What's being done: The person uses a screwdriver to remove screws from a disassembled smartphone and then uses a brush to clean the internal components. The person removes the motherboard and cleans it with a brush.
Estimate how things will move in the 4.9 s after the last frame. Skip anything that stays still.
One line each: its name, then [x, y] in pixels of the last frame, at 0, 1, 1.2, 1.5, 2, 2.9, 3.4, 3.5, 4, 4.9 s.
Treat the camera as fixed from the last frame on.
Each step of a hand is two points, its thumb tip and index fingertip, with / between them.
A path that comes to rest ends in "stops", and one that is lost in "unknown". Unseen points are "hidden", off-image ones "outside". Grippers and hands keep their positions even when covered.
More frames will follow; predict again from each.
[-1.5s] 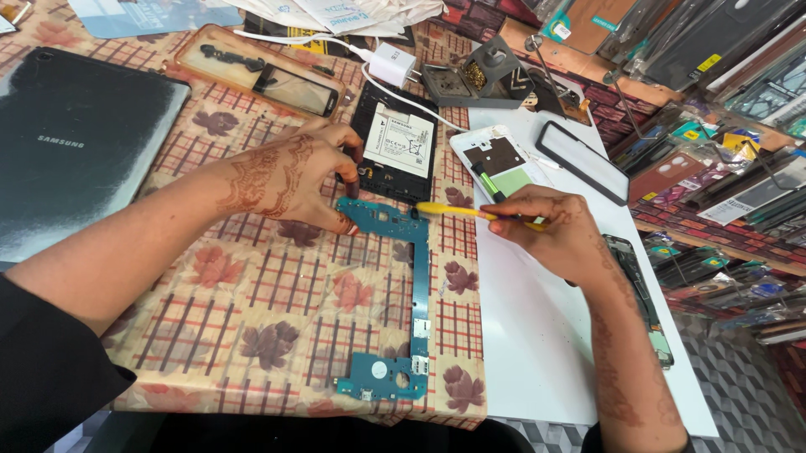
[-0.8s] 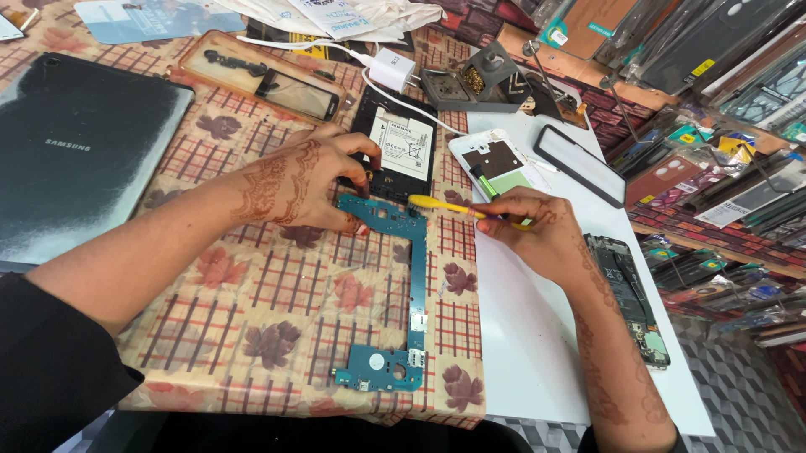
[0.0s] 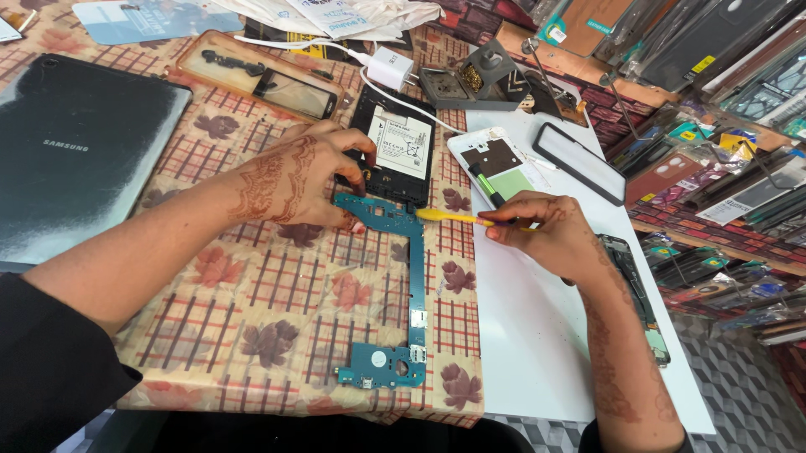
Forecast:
yellow toothbrush: [476, 220] [474, 288] [474, 270] [474, 296] [468, 318] [419, 344] [445, 343] [464, 335] [487, 224] [419, 234]
blue C-shaped motherboard: [417, 279] [416, 279] [417, 288] [416, 279] [416, 279] [416, 280] [419, 279] [419, 280] [420, 283] [348, 216]
left hand: [346, 232]/[352, 200] [351, 234]/[355, 193] [355, 233]/[352, 195] [350, 231]/[353, 196] [348, 231]/[349, 193] [348, 234]/[346, 192] [349, 235]/[348, 193] [348, 234]/[347, 193] [353, 240]/[351, 191] [176, 54]/[248, 82]
right hand: [489, 235]/[485, 218] [493, 300]/[483, 285] [494, 283]/[488, 269] [498, 309]/[485, 293] [494, 329]/[477, 311] [448, 350]/[424, 330] [470, 350]/[451, 331] [485, 340]/[469, 322] [440, 274]/[444, 251] [430, 240]/[411, 197]

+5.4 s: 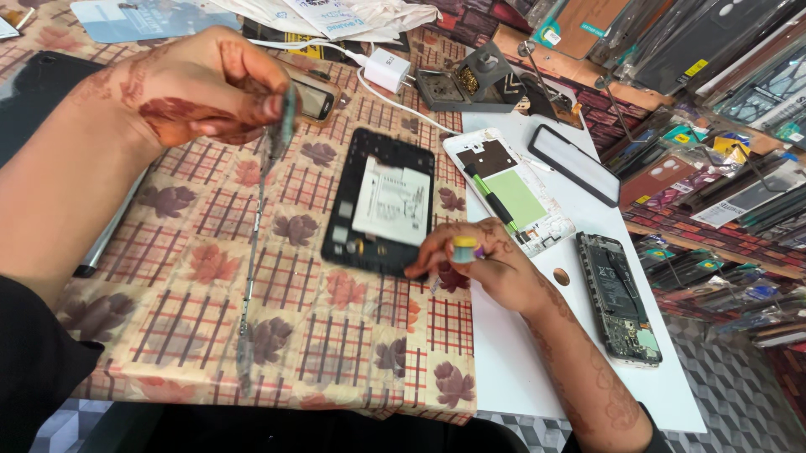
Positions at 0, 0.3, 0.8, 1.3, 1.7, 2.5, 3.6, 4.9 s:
yellow toothbrush: [467, 249] [449, 230] [434, 252] [415, 254] [462, 269] [430, 213] [419, 201] [483, 208]
blue C-shaped motherboard: [256, 233] [246, 254] [248, 258] [239, 263] [242, 266] [232, 271] stops
black tablet chassis with white battery: [380, 204] [386, 226] [383, 235] [384, 241] [383, 275] stops
left hand: [281, 114]/[289, 119] [316, 154]/[310, 140] [316, 211]/[340, 166] [334, 227]/[352, 162] [347, 235]/[354, 171] [340, 220]/[355, 174] [340, 237]/[345, 190] [350, 228]/[353, 181]
right hand: [448, 270]/[426, 260] [443, 241]/[425, 213] [436, 260]/[411, 237] [425, 258]/[404, 214] [445, 247]/[423, 223] [449, 225]/[450, 206] [435, 214]/[437, 200] [495, 216]/[503, 206]

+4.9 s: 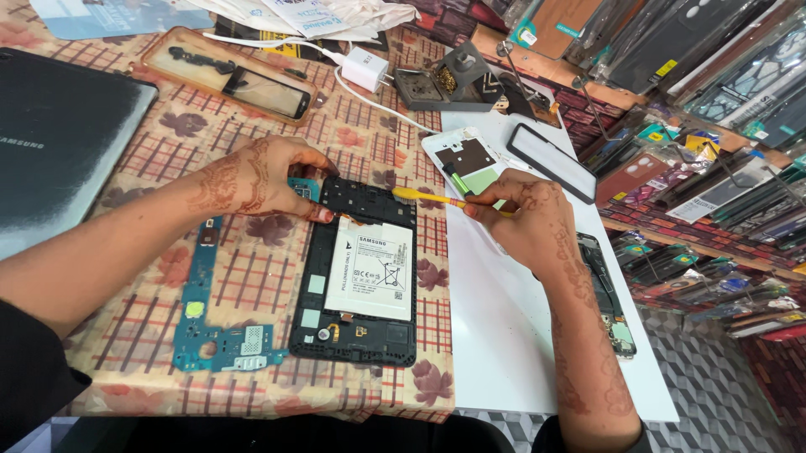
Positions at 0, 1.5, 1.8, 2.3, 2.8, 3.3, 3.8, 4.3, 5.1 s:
yellow toothbrush: [453, 203] [422, 212] [466, 219] [374, 212] [375, 206] [390, 192] [400, 196] [399, 207] [407, 200]
left hand: [322, 226]/[326, 178] [323, 228]/[322, 175] [321, 226]/[322, 173] [309, 251]/[319, 176] stops
right hand: [466, 210]/[473, 201] [449, 224]/[450, 215] [488, 229]/[491, 226] [392, 226]/[391, 211] [396, 219]/[394, 204] [406, 205]/[407, 191] [415, 210]/[417, 198] [418, 225]/[418, 214] [425, 213]/[423, 202]

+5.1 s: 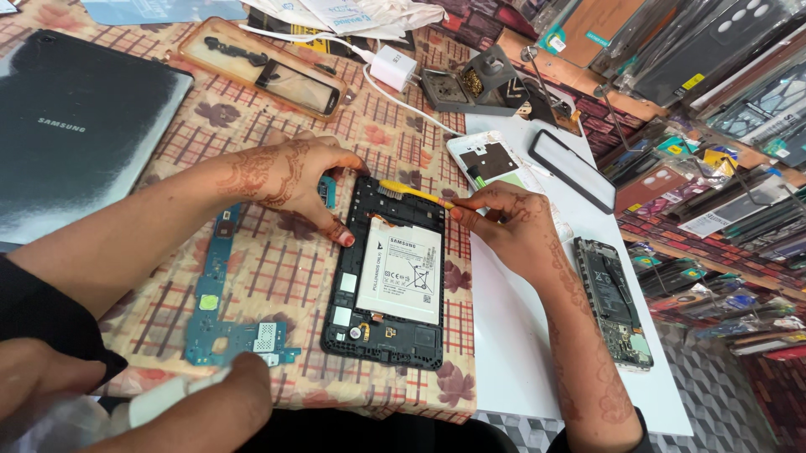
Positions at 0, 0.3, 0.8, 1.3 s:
left hand: [342, 250]/[357, 176] [364, 164]/[378, 135] [355, 154]/[364, 137] [373, 207]/[376, 149]

